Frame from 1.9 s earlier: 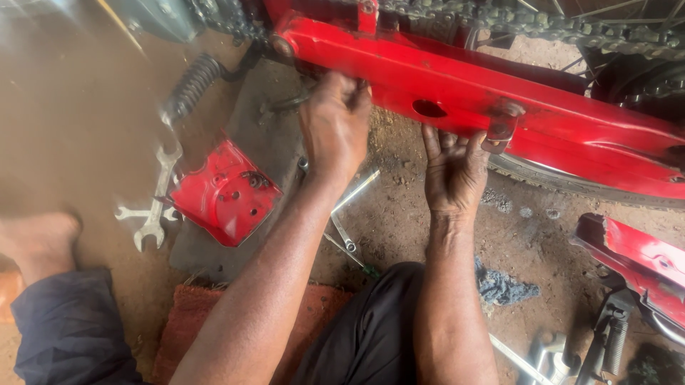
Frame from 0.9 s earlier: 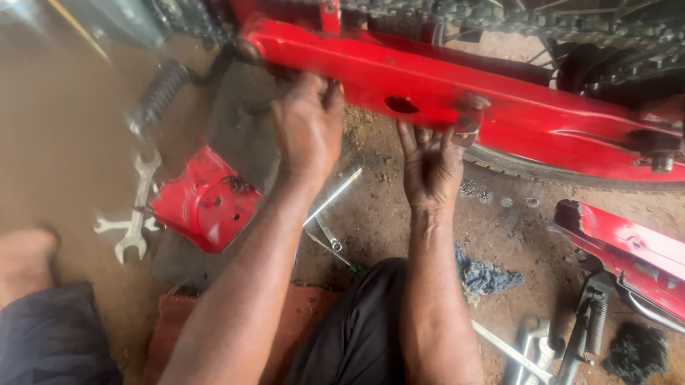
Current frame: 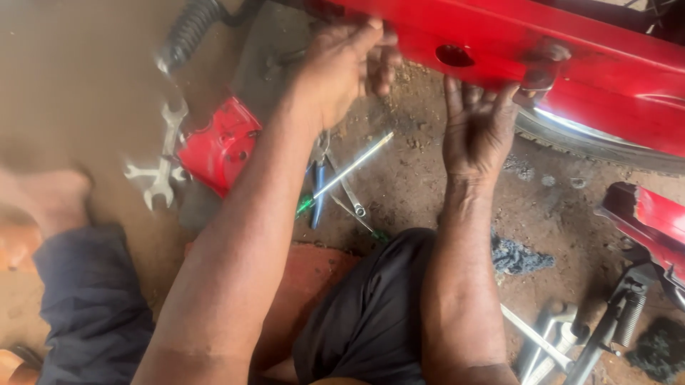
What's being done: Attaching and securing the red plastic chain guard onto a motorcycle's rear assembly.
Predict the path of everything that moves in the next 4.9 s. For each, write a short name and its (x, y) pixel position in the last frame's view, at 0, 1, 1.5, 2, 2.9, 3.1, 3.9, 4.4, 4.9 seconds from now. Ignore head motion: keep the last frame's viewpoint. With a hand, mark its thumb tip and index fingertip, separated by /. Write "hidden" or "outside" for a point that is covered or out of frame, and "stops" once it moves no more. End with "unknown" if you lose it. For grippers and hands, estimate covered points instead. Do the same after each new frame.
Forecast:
red lower chain guard with round hole: (503, 73) (463, 89) (492, 88) (491, 77) (474, 93) (474, 92) (490, 121) (471, 116) (457, 120)
left hand: (375, 24)/(387, 40) (361, 43)/(361, 65) (378, 96)/(370, 94) (486, 55)/(433, 49) (461, 55)/(467, 48) (459, 46)/(464, 39) (439, 85)/(412, 133) (428, 78)/(428, 80) (419, 81)/(397, 86)
right hand: (508, 92)/(507, 55) (485, 108)/(483, 73) (492, 102)/(499, 73) (501, 87)/(468, 54) (273, 173)/(273, 161) (246, 175)/(240, 159) (269, 210)/(269, 188) (322, 266)/(319, 256) (488, 290)/(482, 284)

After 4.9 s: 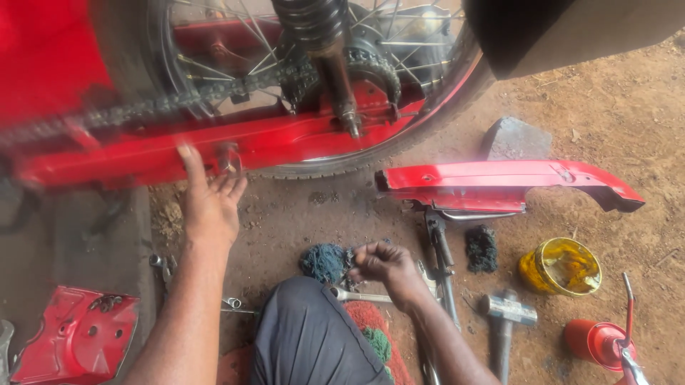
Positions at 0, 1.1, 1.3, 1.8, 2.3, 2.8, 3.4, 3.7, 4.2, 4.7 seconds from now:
small metal bolt: (354, 255) (373, 167) (373, 149) (364, 138) (367, 136) hidden hidden hidden hidden (366, 152)
left hand: (183, 157)/(197, 158) (190, 158)/(208, 171) (187, 158)/(205, 167) (187, 157)/(206, 168) (189, 158)/(211, 166) (186, 157)/(207, 165) (189, 154)/(211, 162) (190, 154)/(212, 149) (190, 155)/(211, 151) (187, 155)/(207, 151)
right hand: (361, 260)/(357, 258) (374, 165)/(377, 159) (374, 149)/(377, 144) (366, 142)/(369, 135) (365, 139)/(369, 136) (365, 138)/(368, 134) (369, 136)/(371, 140) (372, 134)/(376, 137) (369, 133)/(365, 140) (373, 147)/(366, 139)

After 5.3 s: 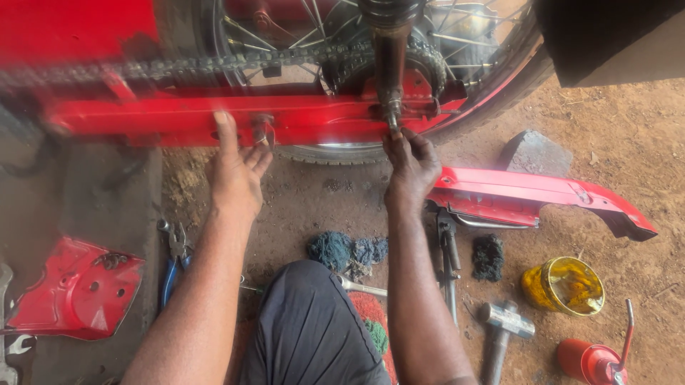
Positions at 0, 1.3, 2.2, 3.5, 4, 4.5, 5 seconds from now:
right hand: (398, 134)/(403, 130) (398, 134)/(401, 128) (401, 130)/(404, 130) (401, 130)/(405, 141) (401, 129)/(402, 141) (405, 125)/(389, 131) (397, 128)/(399, 131)

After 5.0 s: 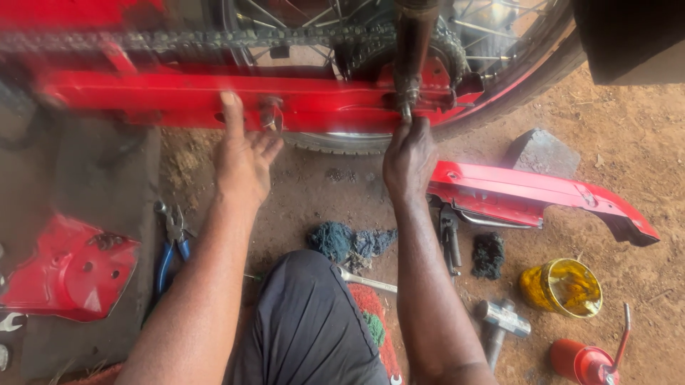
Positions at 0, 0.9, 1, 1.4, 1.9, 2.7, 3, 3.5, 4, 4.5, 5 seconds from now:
left hand: (228, 106)/(244, 108) (223, 106)/(240, 103) (224, 107)/(240, 106) (227, 105)/(246, 115) (223, 105)/(239, 108) (223, 105)/(252, 109) (226, 105)/(247, 110) (259, 188)/(266, 189) (127, 378)/(129, 353) outside/(108, 381) outside/(126, 371)
right hand: (409, 121)/(411, 124) (417, 121)/(394, 126) (419, 119)/(395, 123) (413, 121)/(401, 128) (414, 122)/(404, 125) (405, 120)/(408, 126) (409, 116)/(404, 127) (445, 116)/(428, 126) (439, 92)/(434, 99) (443, 89)/(427, 80) (446, 115)/(437, 133)

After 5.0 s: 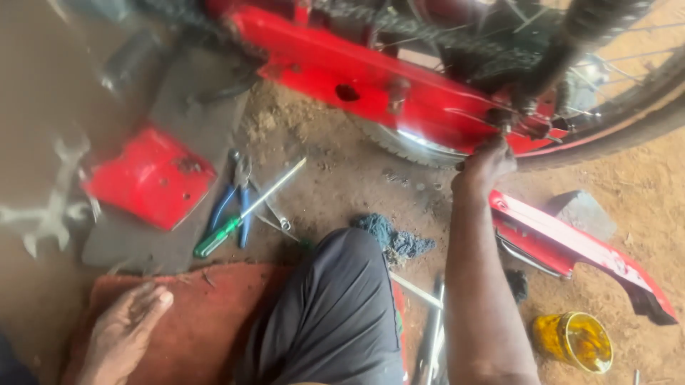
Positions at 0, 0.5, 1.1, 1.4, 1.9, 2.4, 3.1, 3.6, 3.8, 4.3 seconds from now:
left hand: (164, 299)/(162, 283) (172, 297)/(165, 281) (173, 300)/(164, 283) (191, 293)/(181, 280) (175, 286)/(162, 277) (130, 211)/(120, 207) (156, 149)/(166, 134) (151, 138)/(148, 131) (161, 149)/(168, 143) (182, 172)/(172, 178)
right hand: (504, 132)/(493, 145) (489, 135)/(476, 137) (493, 134)/(483, 132) (482, 104)/(476, 124) (348, 157)/(348, 161) (269, 210)/(274, 209) (259, 212)/(267, 208) (255, 208)/(263, 208) (253, 210)/(262, 209) (257, 225)/(261, 219)

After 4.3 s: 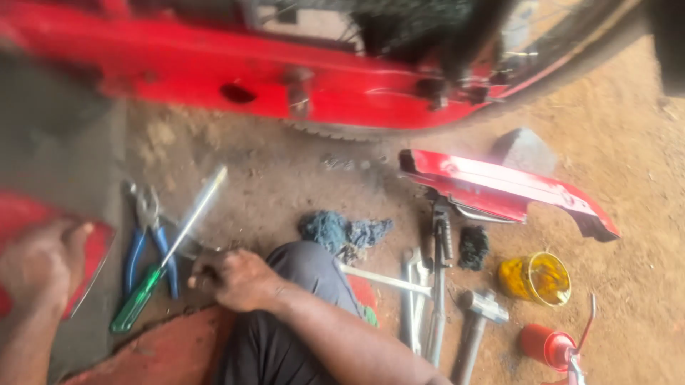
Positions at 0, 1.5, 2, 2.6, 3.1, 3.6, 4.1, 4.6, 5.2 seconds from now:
short silver bolt: hidden hidden hidden (183, 312) (190, 313) (198, 318) (179, 325) hidden hidden
small metal washer: hidden hidden hidden hidden hidden (207, 277) (208, 272) (186, 312) hidden
left hand: (86, 227)/(76, 236) (104, 300)/(114, 295) (133, 325)/(128, 294) (178, 281)/(190, 274) (130, 277)/(203, 255) (160, 287)/(210, 264) (183, 295)/(195, 274) (188, 318)/(190, 308) (35, 308)/(28, 314)
right hand: (196, 282)/(201, 271) (475, 111)/(454, 52) (474, 106)/(457, 59) (510, 89)/(507, 85) (236, 289)/(220, 277) (223, 295)/(214, 282) (259, 266)/(244, 255) (214, 316)/(201, 305) (207, 323)/(196, 312)

